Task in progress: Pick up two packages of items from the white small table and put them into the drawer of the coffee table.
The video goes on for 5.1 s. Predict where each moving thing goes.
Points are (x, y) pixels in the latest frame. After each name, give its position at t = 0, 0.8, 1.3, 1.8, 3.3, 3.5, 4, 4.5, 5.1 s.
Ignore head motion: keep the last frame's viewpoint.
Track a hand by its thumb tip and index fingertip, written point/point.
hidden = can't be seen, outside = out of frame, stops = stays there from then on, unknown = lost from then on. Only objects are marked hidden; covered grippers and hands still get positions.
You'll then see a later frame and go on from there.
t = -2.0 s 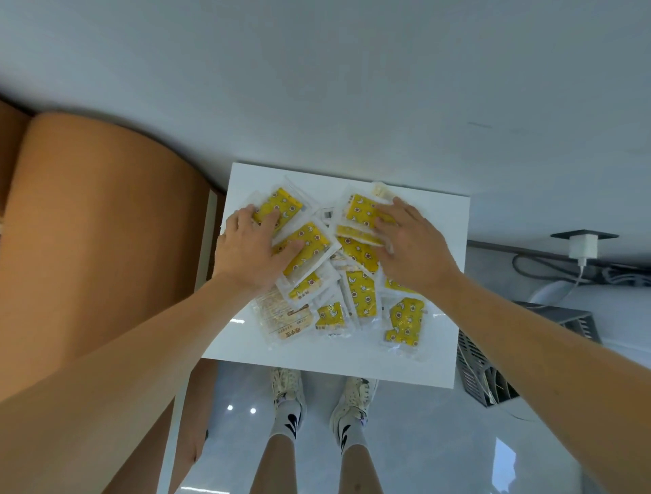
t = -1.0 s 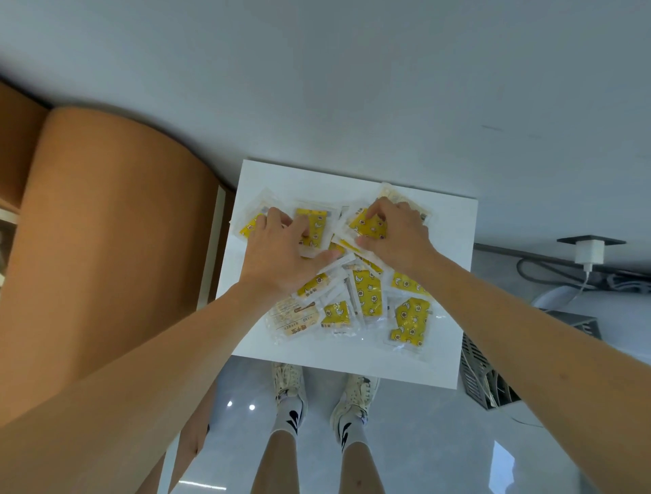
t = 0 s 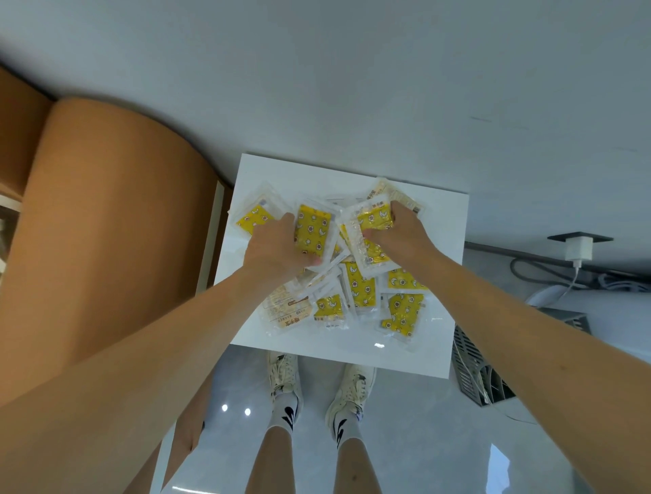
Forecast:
yellow and white packets: (312, 232) (10, 249) hidden hidden outside outside hidden hidden hidden
yellow and white packets: (371, 235) (316, 210) hidden hidden outside outside hidden hidden hidden
left hand: (323, 262)/(296, 238) (96, 345)/(93, 246) unknown
right hand: (366, 230)/(370, 219) (276, 204)/(308, 162) unknown

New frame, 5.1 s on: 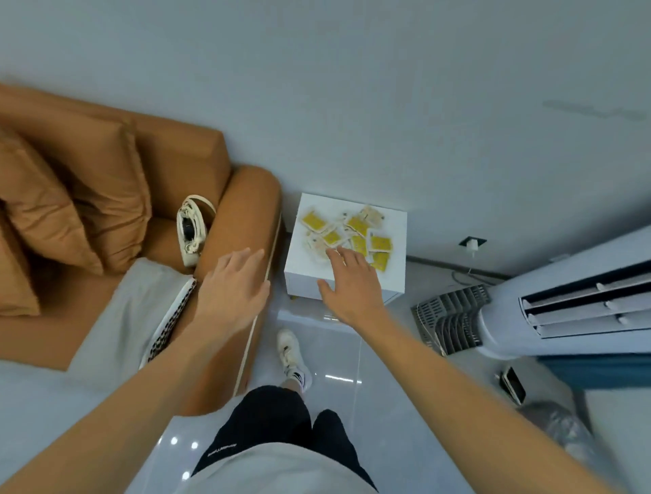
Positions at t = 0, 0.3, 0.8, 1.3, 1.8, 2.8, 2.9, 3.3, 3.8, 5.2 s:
yellow and white packet: (313, 221) (313, 221) (318, 225) (323, 226) (325, 226) (326, 226) (327, 225) (328, 226) (323, 227) (111, 399)
yellow and white packets: (380, 243) (380, 243) (374, 242) (378, 242) (360, 231) (356, 238) (356, 239) (357, 238) (358, 239) (158, 321)
left hand: (266, 281)/(260, 252) (312, 232)/(308, 212) (307, 223)/(322, 208) (318, 225)/(324, 213) (324, 226)/(326, 217) (327, 227)/(326, 212) (327, 226)/(328, 211) (327, 227)/(327, 211) (327, 224)/(320, 214) (100, 384)/(78, 394)
right hand: (321, 279)/(331, 250) (357, 241)/(367, 222) (379, 246)/(374, 227) (378, 234)/(379, 232) (359, 221)/(362, 223) (356, 228)/(357, 225) (355, 228)/(356, 223) (355, 228)/(358, 228) (358, 226)/(362, 219) (144, 299)/(139, 308)

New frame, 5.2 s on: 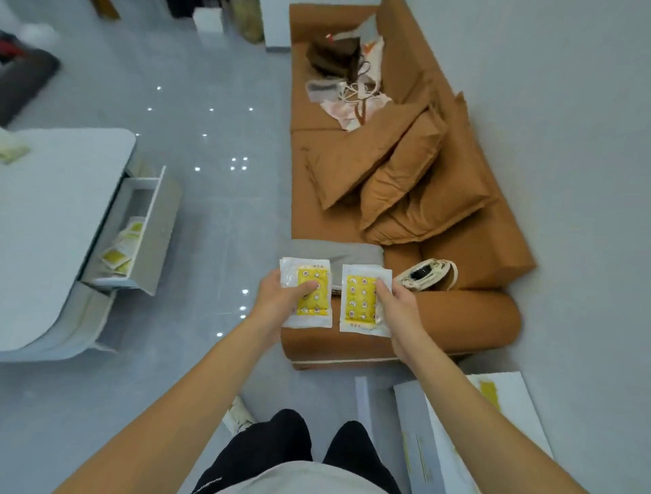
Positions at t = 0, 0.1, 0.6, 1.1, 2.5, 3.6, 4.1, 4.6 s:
yellow and white packet: (307, 292) (247, 278) (22, 247) (45, 224) (59, 208) hidden hidden hidden
yellow and white packets: (364, 299) (310, 278) (93, 226) (80, 197) (65, 201) hidden hidden hidden
left hand: (318, 284)/(308, 273) (256, 270)/(247, 261) (24, 245)/(16, 237) (42, 226)/(36, 223) (37, 204)/(33, 202) (158, 216)/(184, 201) (362, 404)/(386, 382) (493, 416)/(513, 403)
right hand: (378, 283)/(369, 282) (321, 262)/(312, 265) (101, 213)/(94, 220) (79, 185)/(77, 191) (59, 186)/(66, 186) (170, 236)/(203, 228) (391, 471)/(434, 466) (502, 487)/outside

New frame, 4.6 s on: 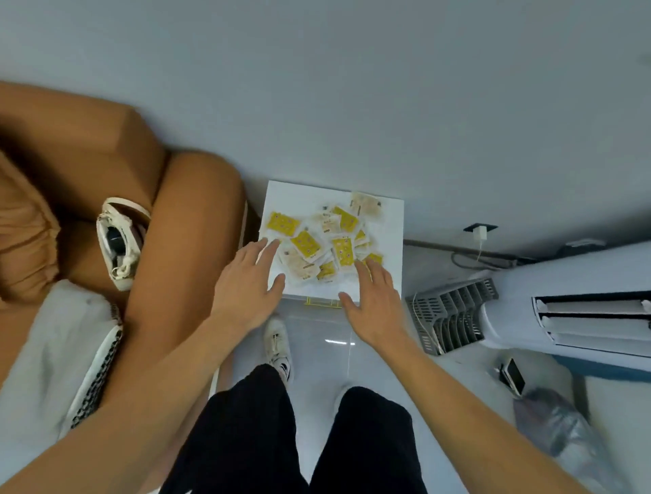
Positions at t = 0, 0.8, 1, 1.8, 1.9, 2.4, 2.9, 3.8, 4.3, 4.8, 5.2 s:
yellow and white packets: (283, 224) (291, 226) (294, 229) (294, 232) (294, 233) (300, 244) (304, 243) (274, 187) (79, 425) outside hidden
yellow and white packets: (373, 261) (369, 267) (371, 269) (348, 248) (347, 249) (353, 246) (333, 242) (344, 186) (243, 286) outside hidden
left hand: (279, 274)/(273, 242) (281, 236)/(291, 214) (292, 234)/(293, 214) (304, 234)/(281, 223) (306, 234)/(280, 223) (306, 241)/(288, 234) (314, 245)/(294, 235) (286, 194)/(278, 182) (108, 433)/(62, 414) outside unknown
right hand: (343, 291)/(360, 259) (364, 278)/(378, 248) (365, 277)/(380, 255) (342, 246)/(354, 236) (338, 248)/(355, 233) (342, 241)/(355, 237) (323, 239)/(329, 228) (333, 183)/(338, 172) (225, 302)/(220, 266) outside unknown

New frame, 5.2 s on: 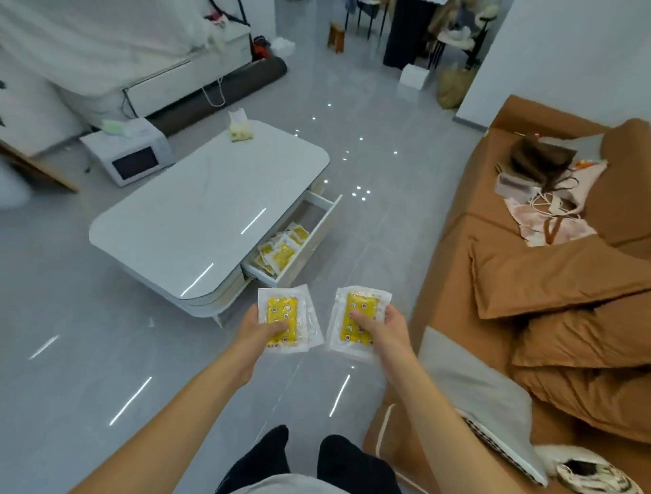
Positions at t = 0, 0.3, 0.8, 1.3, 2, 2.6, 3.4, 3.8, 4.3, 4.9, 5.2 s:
yellow and white packets: (286, 319) (262, 284) (269, 251) (271, 254) (276, 258) stops
yellow and white packets: (359, 321) (310, 262) (292, 228) (287, 233) (283, 168) hidden hidden hidden hidden hidden hidden
left hand: (291, 325)/(282, 307) (262, 281)/(259, 268) (269, 247)/(267, 241) (272, 252)/(267, 251) (266, 155)/(262, 145) (368, 216)/(380, 205) outside outside outside outside outside
right hand: (351, 316)/(359, 308) (303, 258)/(308, 254) (288, 225)/(291, 221) (288, 238)/(287, 232) (289, 157)/(293, 152) (392, 245)/(411, 243) outside outside outside outside outside

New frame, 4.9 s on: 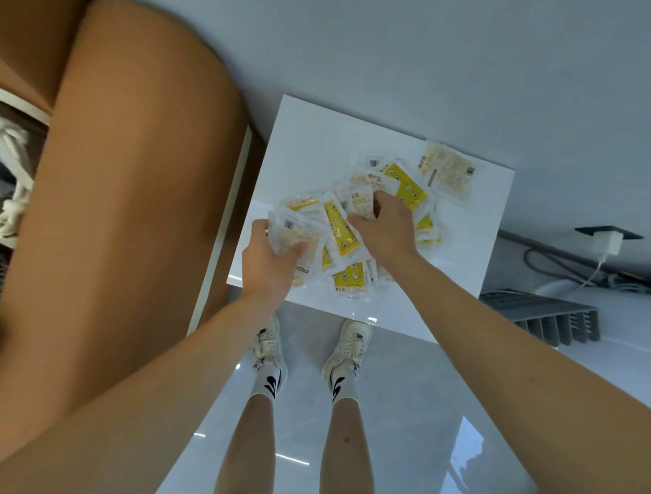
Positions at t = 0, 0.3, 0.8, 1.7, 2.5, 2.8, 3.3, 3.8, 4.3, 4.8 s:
white packets with beige print: (296, 242) (288, 241) (291, 249) hidden hidden hidden hidden outside outside outside
yellow and white packets: (362, 201) (369, 207) (366, 207) hidden hidden hidden hidden outside outside outside
right hand: (350, 216)/(360, 214) (395, 198)/(411, 185) (367, 219)/(405, 183) unknown

